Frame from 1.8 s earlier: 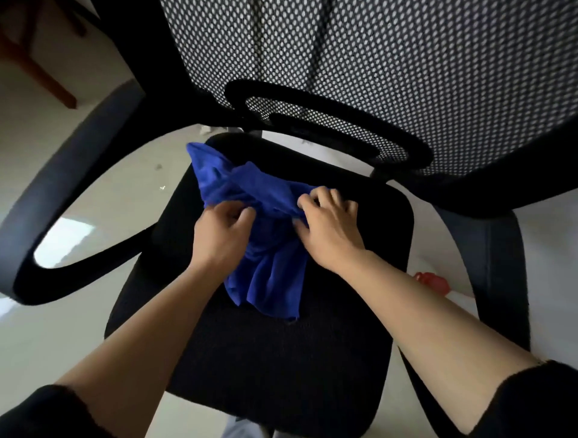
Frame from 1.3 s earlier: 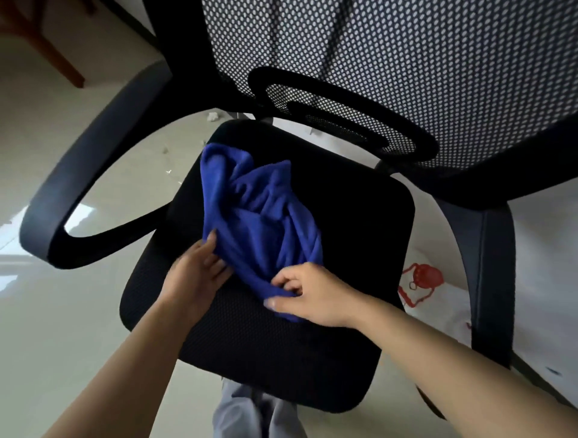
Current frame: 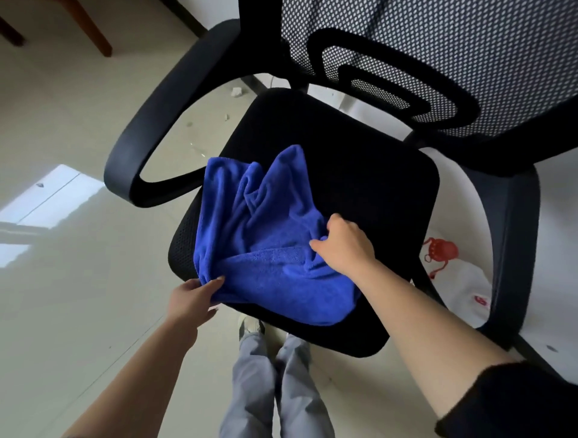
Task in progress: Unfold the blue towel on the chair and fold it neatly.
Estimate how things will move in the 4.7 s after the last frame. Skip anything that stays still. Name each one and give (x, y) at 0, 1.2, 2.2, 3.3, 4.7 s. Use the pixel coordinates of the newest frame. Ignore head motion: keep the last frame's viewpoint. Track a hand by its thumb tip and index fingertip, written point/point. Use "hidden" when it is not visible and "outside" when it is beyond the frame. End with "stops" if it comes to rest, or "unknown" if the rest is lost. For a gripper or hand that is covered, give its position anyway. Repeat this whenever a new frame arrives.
blue towel: (269, 246) (361, 261) outside hidden (515, 54)
left hand: (224, 277)/(219, 282) (183, 171)/(192, 185) unknown
right hand: (313, 238)/(327, 230) outside/(575, 151) unknown

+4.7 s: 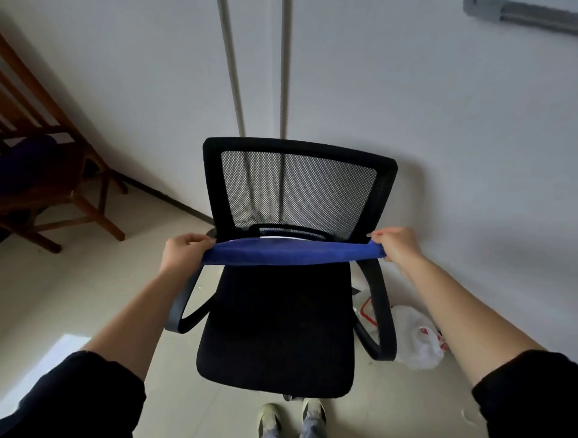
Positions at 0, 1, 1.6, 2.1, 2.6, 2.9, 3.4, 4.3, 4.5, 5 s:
blue towel: (293, 252) (281, 326) (281, 325) (282, 327) (282, 319) stops
left hand: (214, 240)/(215, 241) (217, 394)/(215, 386) (243, 293)/(243, 292) (242, 290)/(238, 283) (237, 273)/(235, 278) (240, 271)/(241, 270) (238, 265)/(235, 262) (237, 337)/(228, 344) (235, 339)/(232, 343) (230, 363)/(225, 357)
right hand: (376, 238)/(368, 234) (348, 391)/(349, 385) (329, 292)/(331, 289) (325, 286)/(328, 283) (334, 278)/(333, 276) (329, 273)/(329, 274) (332, 269)/(333, 268) (323, 332)/(330, 326) (322, 339)/(329, 328) (318, 351)/(329, 327)

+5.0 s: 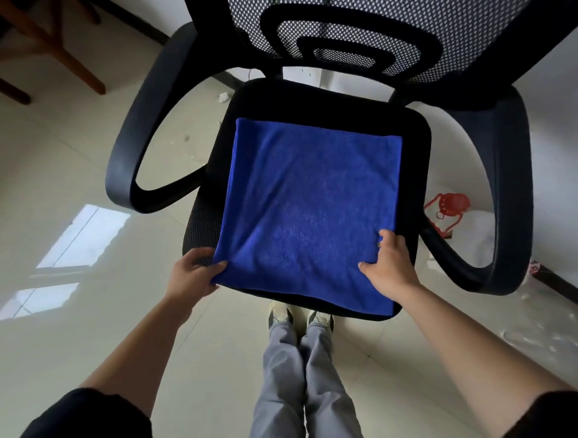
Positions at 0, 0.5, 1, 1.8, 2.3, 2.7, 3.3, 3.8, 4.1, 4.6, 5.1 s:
blue towel: (310, 214) (310, 217) (307, 227) (308, 230) (307, 224) (306, 226) (306, 213) stops
left hand: (225, 263)/(219, 254) (226, 275)/(217, 278) (218, 291)/(212, 294) (241, 145)/(229, 149) (227, 124)/(226, 133) (245, 122)/(239, 122) (247, 120)/(240, 119) (279, 162)/(266, 138) (258, 214)/(234, 190) (220, 246)/(216, 259) (220, 249)/(209, 239)
right hand: (359, 260)/(380, 230) (380, 281)/(398, 278) (385, 306)/(399, 305) (384, 156)/(394, 156) (405, 150)/(408, 153) (399, 150)/(402, 157) (398, 146)/(403, 147) (372, 170)/(378, 162) (376, 227)/(383, 229) (381, 278)/(389, 294) (398, 279)/(401, 269)

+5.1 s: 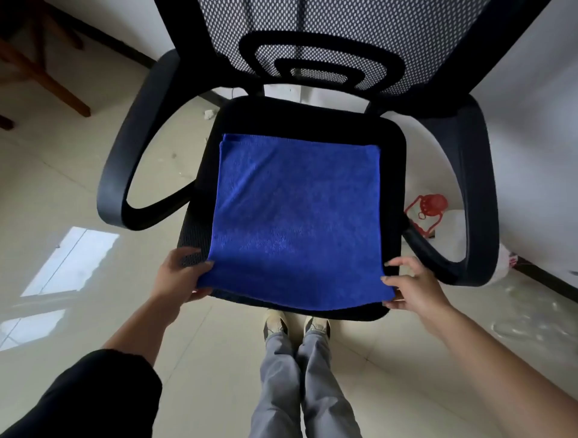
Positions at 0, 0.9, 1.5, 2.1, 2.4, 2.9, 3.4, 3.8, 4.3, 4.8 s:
blue towel: (298, 221) (300, 177) (301, 175) (302, 190) (301, 208) (282, 202) (255, 199) (253, 206) (255, 207) (258, 240)
left hand: (212, 262)/(201, 252) (227, 131)/(225, 137) (217, 172)/(207, 194) (226, 211)/(216, 206) (226, 235)/(217, 231) (216, 236)/(228, 228) (207, 217)/(224, 223) (226, 214)/(213, 219) (229, 206)/(225, 222) (234, 255)/(237, 244)
right hand: (384, 279)/(386, 269) (384, 154)/(388, 150) (377, 192)/(384, 212) (373, 223)/(375, 219) (372, 236)/(376, 234) (324, 199)/(327, 189) (221, 221)/(227, 214) (281, 203)/(284, 202) (281, 220)/(289, 220) (282, 234)/(282, 230)

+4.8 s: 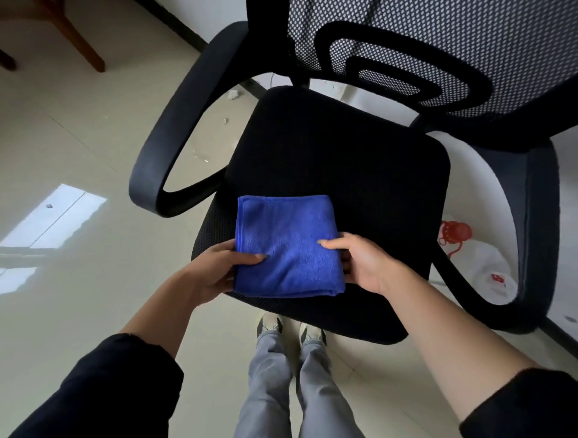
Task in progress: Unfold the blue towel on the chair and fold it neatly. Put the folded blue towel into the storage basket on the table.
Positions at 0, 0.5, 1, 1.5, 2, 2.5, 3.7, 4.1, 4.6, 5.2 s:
blue towel: (288, 246) (278, 364) hidden hidden hidden hidden hidden hidden hidden hidden
left hand: (265, 260)/(267, 246) (253, 399)/(240, 355) unknown
right hand: (318, 244)/(315, 239) (320, 325)/(319, 308) unknown

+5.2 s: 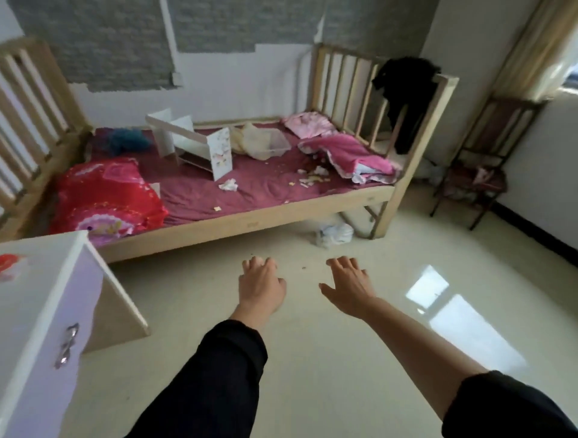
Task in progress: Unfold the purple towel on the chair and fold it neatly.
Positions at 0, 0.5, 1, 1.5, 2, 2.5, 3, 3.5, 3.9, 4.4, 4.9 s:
left hand: (279, 274)/(274, 264) (479, 252)/(474, 241) outside outside outside outside outside outside outside outside outside
right hand: (318, 281)/(326, 259) (524, 275)/(538, 261) outside outside outside outside outside outside outside outside outside

